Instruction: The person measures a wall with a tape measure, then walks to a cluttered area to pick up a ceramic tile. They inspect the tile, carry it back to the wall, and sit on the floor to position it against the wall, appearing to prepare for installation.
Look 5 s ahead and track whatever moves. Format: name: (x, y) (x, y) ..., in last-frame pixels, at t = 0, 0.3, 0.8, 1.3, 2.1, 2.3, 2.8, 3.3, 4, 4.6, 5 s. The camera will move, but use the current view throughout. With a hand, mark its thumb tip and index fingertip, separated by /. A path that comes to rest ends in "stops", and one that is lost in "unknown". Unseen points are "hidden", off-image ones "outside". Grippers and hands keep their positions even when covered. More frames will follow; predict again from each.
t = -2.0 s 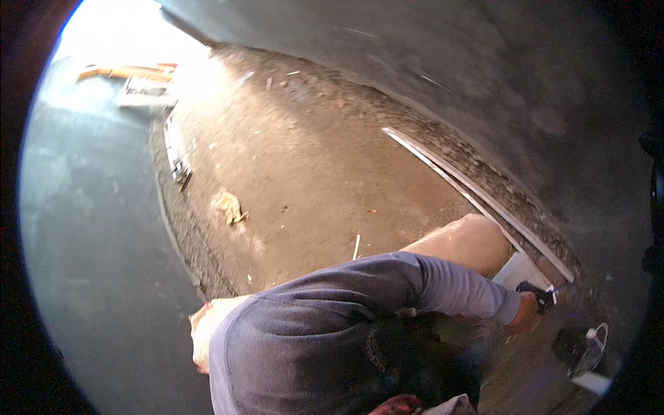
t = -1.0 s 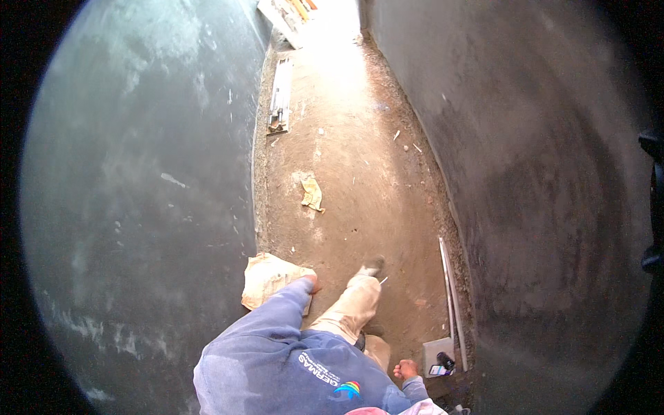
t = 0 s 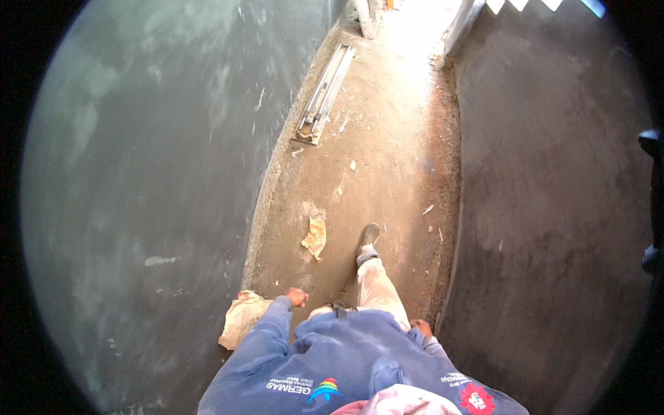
green tape measure: hidden hidden hidden hidden hidden (375, 80) (370, 67) (344, 94) (349, 49) (354, 42) (353, 38)
left hand: (310, 296)/(308, 300) (322, 262)/(321, 270) (341, 178)/(342, 184) (338, 96)/(342, 105) (370, 84)/(378, 90) (356, 77)/(368, 77) (374, 68)/(372, 75) (379, 82)/(369, 88) (346, 52)/(348, 55) (343, 52)/(344, 53) (338, 47)/(340, 48)
right hand: (410, 322)/(409, 323) (437, 273)/(437, 276) (439, 154)/(438, 156) (439, 114)/(437, 116) (404, 36)/(404, 39) (385, 38)/(385, 42) (366, 66)/(366, 69) (343, 94)/(346, 94) (354, 47)/(347, 44) (359, 44)/(353, 42) (360, 41)/(354, 39)

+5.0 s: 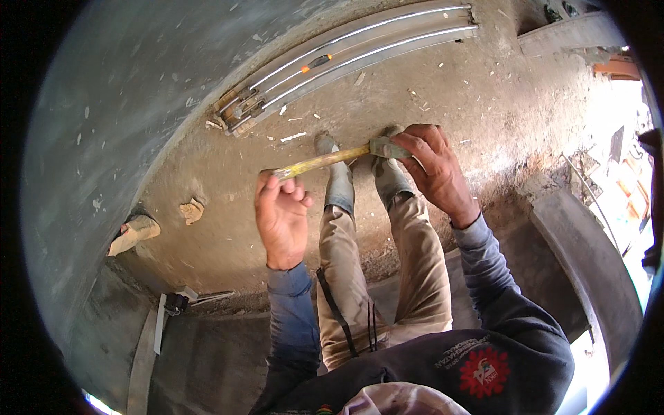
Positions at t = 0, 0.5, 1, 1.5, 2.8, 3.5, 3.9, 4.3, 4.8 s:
green tape measure: (389, 147) (410, 136) (368, 140) (352, 74) hidden hidden hidden hidden hidden
left hand: (269, 181)/(275, 182) (238, 180)/(245, 179) (345, 163)/(341, 159) (343, 238)/(331, 230) (507, 103)/(497, 105) (627, 116)/(622, 113) (628, 120)/(624, 115) (641, 117)/(638, 113) (645, 148)/(642, 146)
right hand: (404, 160)/(399, 138) (422, 150)/(419, 129) (378, 146)/(371, 128) (351, 72)/(357, 74) (525, 217)/(521, 213) (572, 185)/(567, 185) (615, 178)/(613, 176) (619, 165)/(617, 163) (627, 171)/(624, 168)

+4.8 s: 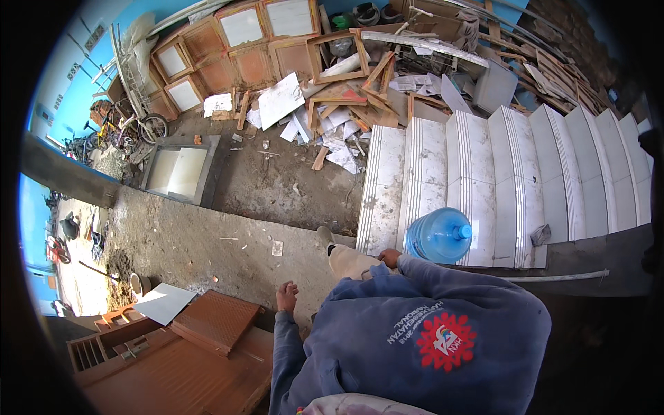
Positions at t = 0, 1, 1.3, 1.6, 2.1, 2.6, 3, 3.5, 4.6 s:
left hand: (290, 285)/(292, 283) (222, 244)/(225, 246) (200, 225)/(204, 226) (210, 219)/(214, 221) (212, 176)/(215, 178) (207, 161)/(208, 165) (203, 134)/(204, 137) (216, 103)/(217, 106) (197, 96)/(199, 99)
right hand: (380, 263)/(378, 262) (282, 199)/(283, 200) (265, 185)/(267, 187) (268, 181)/(267, 181) (280, 167)/(282, 166) (268, 149)/(268, 149) (251, 113)/(251, 115) (262, 110)/(263, 112) (210, 85)/(212, 88)

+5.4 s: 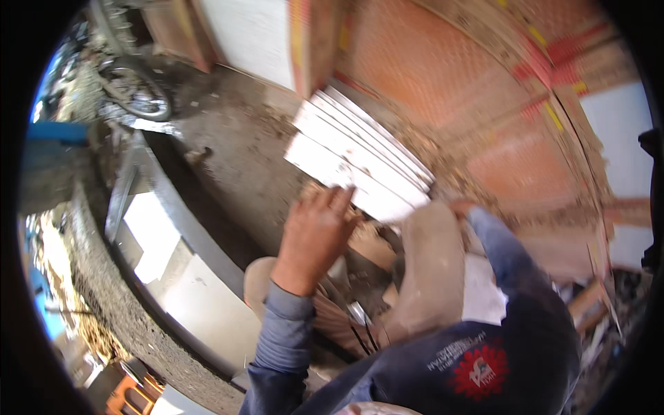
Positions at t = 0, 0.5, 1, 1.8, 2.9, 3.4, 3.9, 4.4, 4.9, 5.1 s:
long white ceramic tile strip: (363, 151) (363, 151) (363, 151) (363, 151) (363, 151) (363, 151) (349, 142) (344, 149) (350, 144) (350, 144)
white tile strip with orange speck: (355, 165) (355, 165) (362, 153) (377, 160) (348, 168) stops
bunch of white tile strips: (371, 138) (371, 138) (371, 138) (371, 138) (369, 131) (360, 127) (358, 136) (355, 147) (363, 138) (364, 137)
left hand: (357, 223)/(353, 194) (347, 229)/(336, 206) (360, 232)/(351, 207) (365, 229)/(357, 205) (371, 233)/(365, 210) (372, 237)/(368, 213) (372, 236)/(367, 211) (372, 234)/(367, 215) stops
right hand: (442, 212)/(447, 211) (422, 178)/(425, 177) (430, 173)/(430, 172) (438, 168)/(436, 167) (412, 157)/(413, 156) (398, 157)/(399, 151) (397, 170)/(400, 163) (398, 191)/(395, 178) (399, 177)/(398, 160) (399, 176)/(399, 166)

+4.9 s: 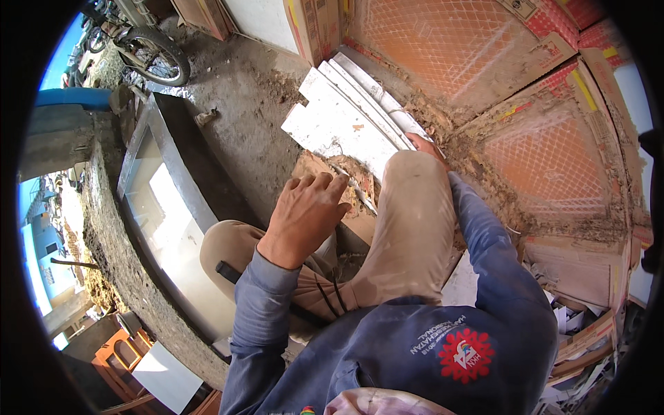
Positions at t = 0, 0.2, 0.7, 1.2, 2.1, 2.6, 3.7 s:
long white ceramic tile strip: (355, 112) (354, 113) (360, 113) (346, 109) (292, 136) (322, 118) (192, 114)
left hand: (347, 205)/(343, 181) (348, 207)/(344, 183) (340, 210)/(340, 181) (332, 213)/(331, 184) (342, 201)/(338, 183) (342, 204)/(338, 179) (184, 127)/(208, 95)
right hand: (405, 152)/(407, 134) (405, 151)/(408, 141) (411, 153)/(416, 147) (392, 165)/(398, 154) (392, 161)/(397, 156) (409, 148)/(415, 147) (252, 145)/(232, 88)

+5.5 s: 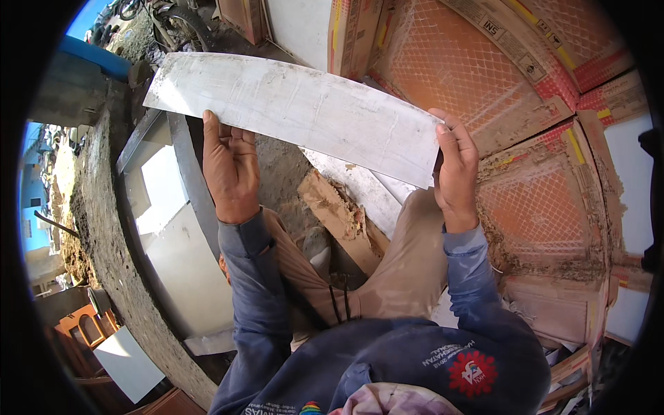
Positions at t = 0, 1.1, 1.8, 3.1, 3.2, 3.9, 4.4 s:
long white ceramic tile strip: (301, 107) (268, 119) (283, 98) (257, 113) (257, 112) (283, 142) (272, 174)
left hand: (201, 118)/(215, 102) (193, 131)/(208, 110) (249, 104)/(272, 89) (186, 127)/(201, 100) (186, 127)/(202, 100) (186, 124)/(194, 132) (184, 151)/(192, 158)
right hand: (442, 127)/(431, 113) (415, 150)/(411, 124) (257, 36)/outside (397, 152)/(391, 140) (399, 153)/(393, 141) (399, 174)/(390, 151) (387, 204)/(380, 186)

